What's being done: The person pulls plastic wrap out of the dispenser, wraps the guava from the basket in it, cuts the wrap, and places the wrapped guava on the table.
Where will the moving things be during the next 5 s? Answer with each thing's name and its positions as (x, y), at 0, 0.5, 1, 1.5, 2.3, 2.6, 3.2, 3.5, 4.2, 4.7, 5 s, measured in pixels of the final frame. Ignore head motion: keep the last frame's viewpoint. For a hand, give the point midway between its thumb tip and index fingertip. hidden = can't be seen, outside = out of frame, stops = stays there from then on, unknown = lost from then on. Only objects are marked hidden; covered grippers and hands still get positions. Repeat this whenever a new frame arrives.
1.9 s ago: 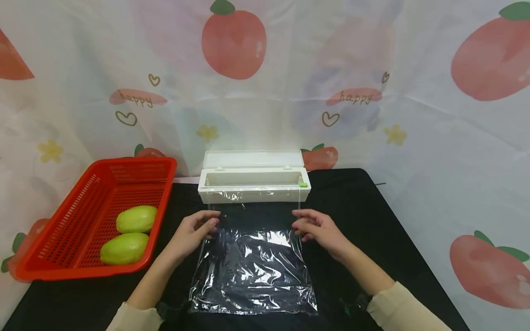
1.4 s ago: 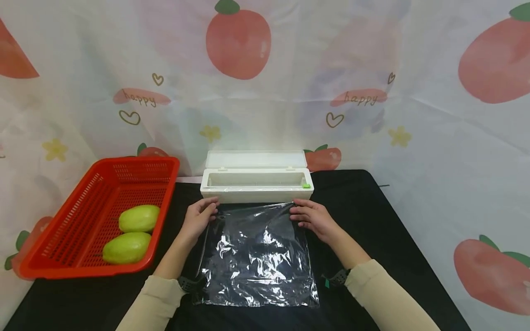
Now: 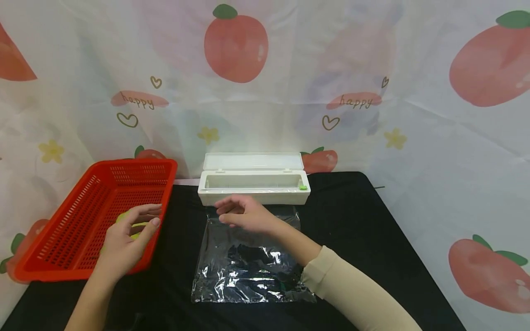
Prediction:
green guava: (125, 250) (125, 250) (125, 250) (124, 250) (120, 250) (120, 249) (114, 243) (119, 234) (141, 221) (166, 219) (178, 220)
left hand: (172, 213) (144, 224) (134, 230) (134, 236) (138, 241) (138, 242) (130, 235) (130, 227) (149, 218) (175, 218) (187, 217)
right hand: (228, 212) (187, 222) (163, 229) (149, 239) (136, 250) (135, 247) (132, 241) (137, 232) (162, 222) (186, 223) (198, 223)

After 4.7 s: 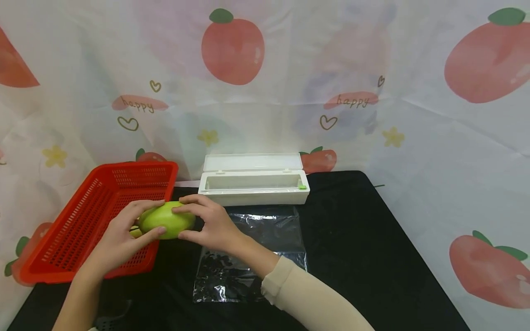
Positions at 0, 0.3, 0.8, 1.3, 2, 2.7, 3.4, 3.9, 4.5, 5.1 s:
green guava: (166, 220) (178, 220) (197, 220) (214, 223) (232, 228) (247, 232) (253, 236) stops
left hand: (175, 218) (187, 217) (207, 217) (224, 220) (241, 223) (256, 227) (261, 230) stops
right hand: (186, 223) (198, 223) (216, 224) unknown

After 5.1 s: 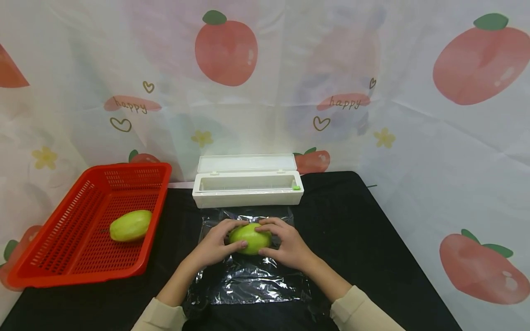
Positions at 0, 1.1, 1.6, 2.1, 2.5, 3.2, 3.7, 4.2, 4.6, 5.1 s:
clear plastic wrap: (248, 260) (248, 260) (248, 255) (248, 253) (248, 244) (249, 229) (249, 226) stops
green guava: (250, 238) (251, 229) stops
left hand: (257, 232) (233, 286) (223, 308) (223, 294) (222, 266) (224, 226) (228, 208) (261, 232) (262, 227) (261, 227)
right hand: (266, 240) (291, 272) (299, 298) (299, 282) (301, 252) (296, 217) (292, 207) (289, 207) (294, 205) (264, 227)

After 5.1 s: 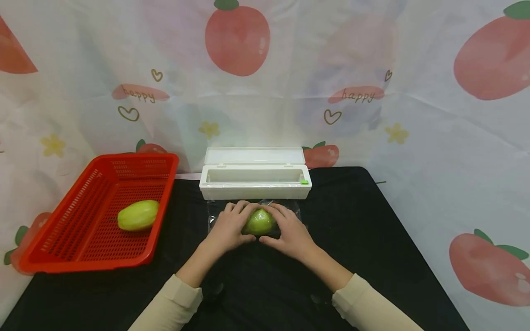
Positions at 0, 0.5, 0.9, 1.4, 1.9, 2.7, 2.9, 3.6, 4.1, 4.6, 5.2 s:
clear plastic wrap: (259, 220) (259, 218) (259, 215) (258, 213) (259, 212) (256, 212) (256, 212) (257, 208) (259, 207) (259, 204) (260, 202)
green guava: (258, 221) (259, 219) (260, 219) (259, 217) (259, 215) (257, 215) (256, 215) (257, 211) (259, 209) (259, 206) (260, 204)
left hand: (268, 221) (268, 219) (268, 218) (266, 217) (266, 215) (266, 214) (265, 213) (264, 210) (268, 210) (266, 205) (266, 203)
right hand: (271, 221) (269, 219) (270, 217) (271, 213) (272, 213) (265, 215) (263, 215) (267, 211) (268, 208) (269, 206) (270, 204)

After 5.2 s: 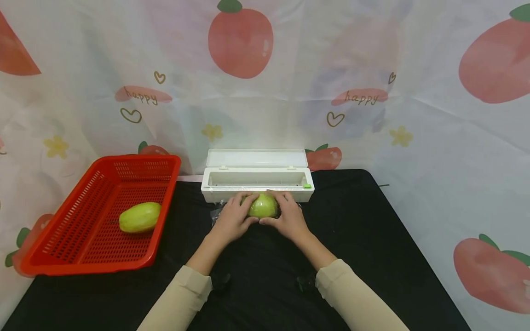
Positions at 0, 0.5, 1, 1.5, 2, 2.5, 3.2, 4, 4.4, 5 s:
left hand: (268, 206) (269, 204) (269, 202) (272, 202) (275, 201) (276, 200) (277, 200) (249, 206) (254, 202) (255, 200)
right hand: (273, 206) (275, 207) (275, 205) (276, 206) (293, 204) (289, 203) (281, 197) (276, 200) stops

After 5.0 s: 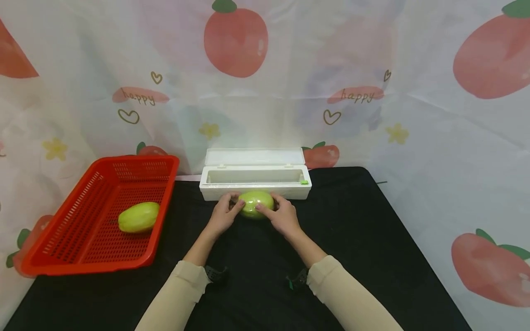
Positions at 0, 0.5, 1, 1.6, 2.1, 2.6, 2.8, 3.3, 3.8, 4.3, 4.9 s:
left hand: (253, 198) (253, 198) (251, 198) (252, 198) (252, 195) (250, 197) (241, 198) (218, 186) stops
right hand: (272, 198) (272, 198) (273, 198) (273, 199) (275, 198) (275, 200) (279, 199) (307, 187) (316, 181) (311, 181) (304, 183)

